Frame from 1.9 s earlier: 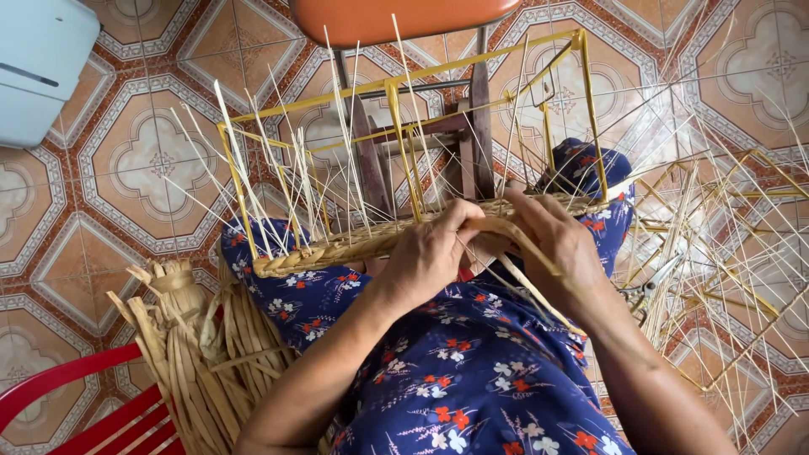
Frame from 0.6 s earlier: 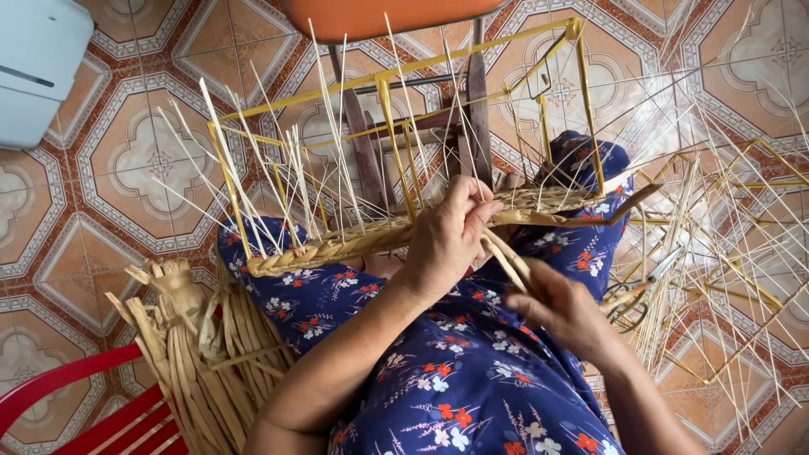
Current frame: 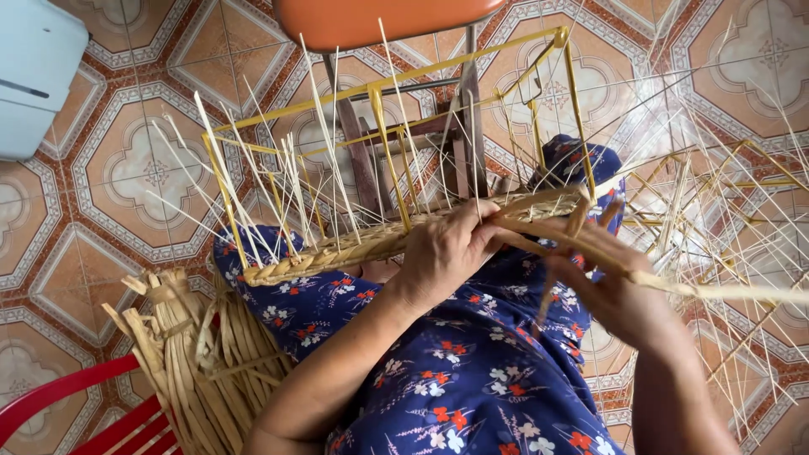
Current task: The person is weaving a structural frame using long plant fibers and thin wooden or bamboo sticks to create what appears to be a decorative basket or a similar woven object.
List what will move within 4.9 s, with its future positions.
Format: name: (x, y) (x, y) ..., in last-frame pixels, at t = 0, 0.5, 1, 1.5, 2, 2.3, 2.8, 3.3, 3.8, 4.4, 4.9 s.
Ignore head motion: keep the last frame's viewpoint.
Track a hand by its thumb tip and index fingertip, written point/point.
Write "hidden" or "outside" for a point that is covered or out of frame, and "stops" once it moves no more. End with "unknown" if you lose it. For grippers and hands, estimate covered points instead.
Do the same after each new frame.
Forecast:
left hand: (504, 230)/(489, 213) (506, 236)/(494, 214) (497, 242)/(494, 226) (513, 212)/(505, 206) (508, 217)/(501, 209) (506, 221)/(506, 212) (514, 237)/(509, 207) (498, 214)/(499, 206) (495, 208)/(492, 199) (499, 213)/(492, 208) (506, 206)/(512, 212)
right hand: (554, 264)/(543, 239) (605, 249)/(566, 258) (494, 228)/(500, 203) (549, 269)/(553, 188) (537, 251)/(532, 223) (558, 216)/(572, 189) (577, 216)/(585, 217) (586, 268)/(561, 259) (599, 286)/(583, 289) (552, 216)/(541, 191) (540, 213)/(550, 193)

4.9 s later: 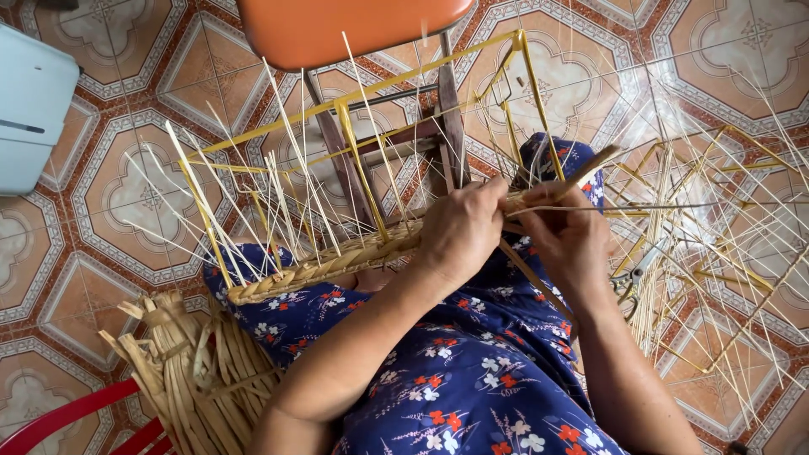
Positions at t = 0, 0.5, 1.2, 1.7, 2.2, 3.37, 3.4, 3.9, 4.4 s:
left hand: (488, 206)/(494, 212) (520, 228)/(507, 201) (512, 211)/(505, 208) (507, 224)/(509, 209) (511, 203)/(508, 203) (515, 210)/(516, 204) (516, 210)/(516, 205) (503, 218)/(501, 202) (513, 199)/(514, 192)
right hand: (520, 211)/(529, 190) (541, 215)/(557, 213) (580, 239)/(581, 219) (522, 202)/(523, 185) (580, 238)/(562, 226) (631, 236)/(619, 238) (634, 236)/(623, 239) (624, 218)/(599, 218) (556, 276)/(551, 266)

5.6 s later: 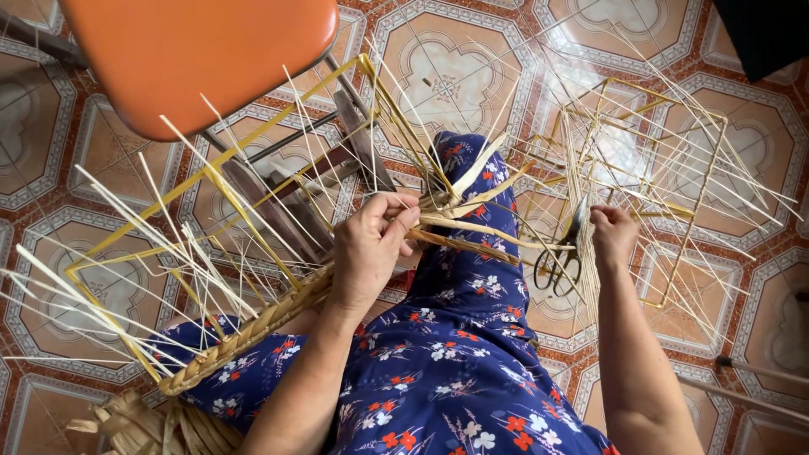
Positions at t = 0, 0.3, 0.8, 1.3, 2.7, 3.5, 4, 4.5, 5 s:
thin bamboo stick: hidden hidden hidden (619, 170) (635, 196) (730, 115) (698, 142) (630, 201) (580, 406)
left hand: (416, 212)/(417, 203) (415, 211)/(414, 206) (416, 210)/(415, 203) (414, 209)/(414, 202) (417, 206)/(418, 198) (415, 204)/(414, 195) (420, 203)/(417, 193) (438, 216)/(422, 194) (425, 224)/(421, 188)
right hand: (594, 210)/(593, 206) (591, 221)/(601, 225) (596, 226)/(596, 229) (607, 190)/(605, 192) (602, 219)/(605, 223) (675, 166)/(674, 168) unknown

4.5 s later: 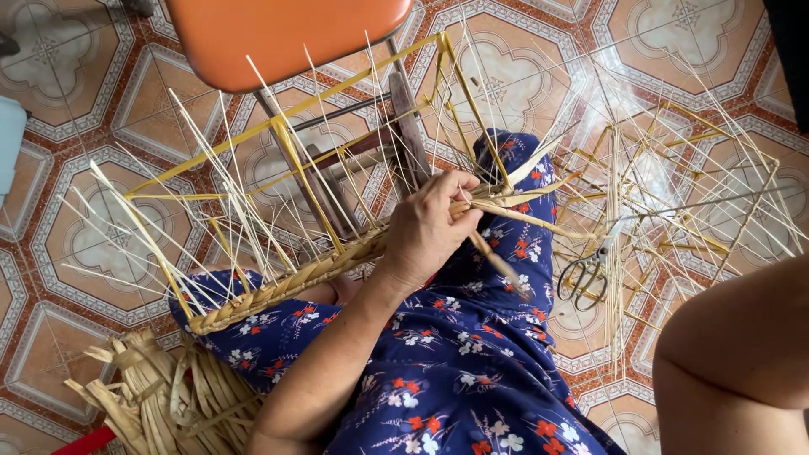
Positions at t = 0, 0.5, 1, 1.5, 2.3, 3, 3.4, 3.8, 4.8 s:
yellow wire basket frame with woven fiber: (320, 192) (321, 190) (323, 197) (320, 188) (319, 186) (318, 192) (316, 189) (319, 188) (389, 173)
thin bamboo stick: (714, 202) (657, 383) (467, 130) (429, 166) (437, 171) (404, 119) (396, 105) (456, 133) hidden
left hand: (482, 209)/(469, 185) (467, 215)/(468, 179) (464, 213)/(470, 194) (472, 200)/(472, 194) (479, 191)/(481, 185) (477, 195)/(475, 192) (468, 188)/(470, 185) (486, 194)/(486, 188) (207, 363)/(199, 353)
right hand: (776, 109)/(737, 121) (635, 86)/(620, 85) (470, 72)/(465, 78) (486, 177)/(479, 149) (510, 239)/(506, 228) (544, 188)/(528, 179) (500, 181)/(499, 182) (496, 184)/(500, 167) (587, 173)/(581, 164)

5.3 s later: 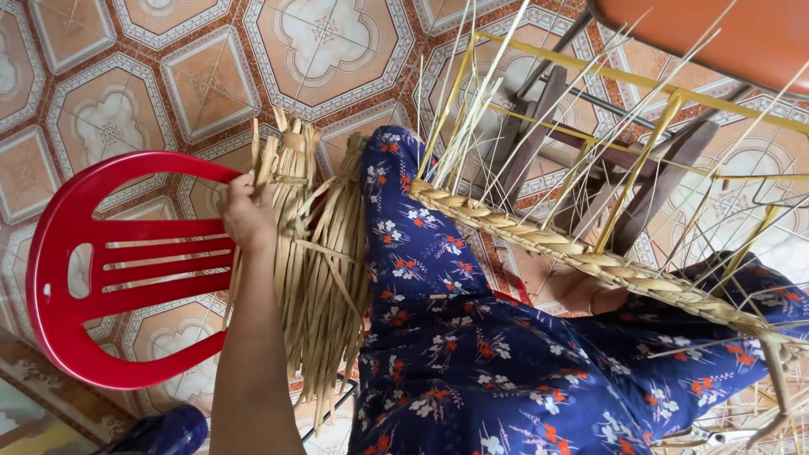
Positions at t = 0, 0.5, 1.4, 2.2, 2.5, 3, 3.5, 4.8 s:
yellow wire basket frame with woven fiber: (633, 187) (645, 185) (647, 160) (662, 154) (651, 150) (651, 153) (639, 156) (611, 151)
thin bamboo stick: hidden hidden (790, 148) (662, 333) (682, 278) (776, 219) (731, 299) hidden
long dried plant fiber strand: (253, 215) (214, 124) (743, 282) outside outside outside outside hidden
left hand: (264, 186)/(255, 184) (216, 123)/(226, 113) (774, 329)/(791, 310) (740, 325)/(752, 323) (760, 307)/(764, 304) (778, 302)/(787, 293) (788, 323)/(768, 311) (772, 295)/(752, 292)

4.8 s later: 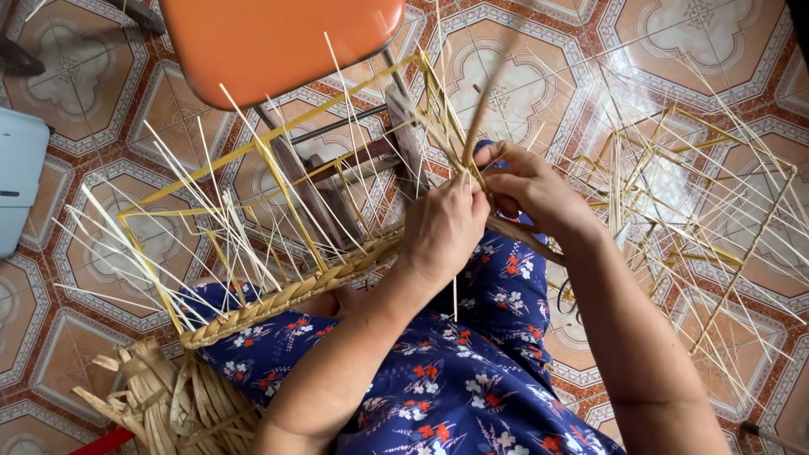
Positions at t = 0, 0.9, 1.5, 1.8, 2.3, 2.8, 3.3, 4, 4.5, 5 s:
yellow wire basket frame with woven fiber: (303, 209) (312, 203) (304, 206) (306, 210) (300, 208) (294, 140) (324, 140) (344, 181) (340, 178) (291, 207)
left hand: (481, 188)/(474, 195) (478, 217)/(489, 196) (474, 189)/(481, 185) (476, 187)/(481, 184) (492, 171)/(480, 165) (258, 37)/(243, 54) (101, 261)/(37, 261) (261, 335)/(234, 313) (268, 348)/(259, 334) (238, 337)/(230, 323)
right hand: (488, 177)/(482, 168) (562, 188)/(557, 185) (585, 218)/(565, 217) (519, 231)/(517, 210) (506, 185)/(497, 172) (524, 190)/(511, 176) (542, 145)/(507, 126) (498, 238)/(474, 199) (506, 202)/(501, 176) (376, 332)/(356, 318)

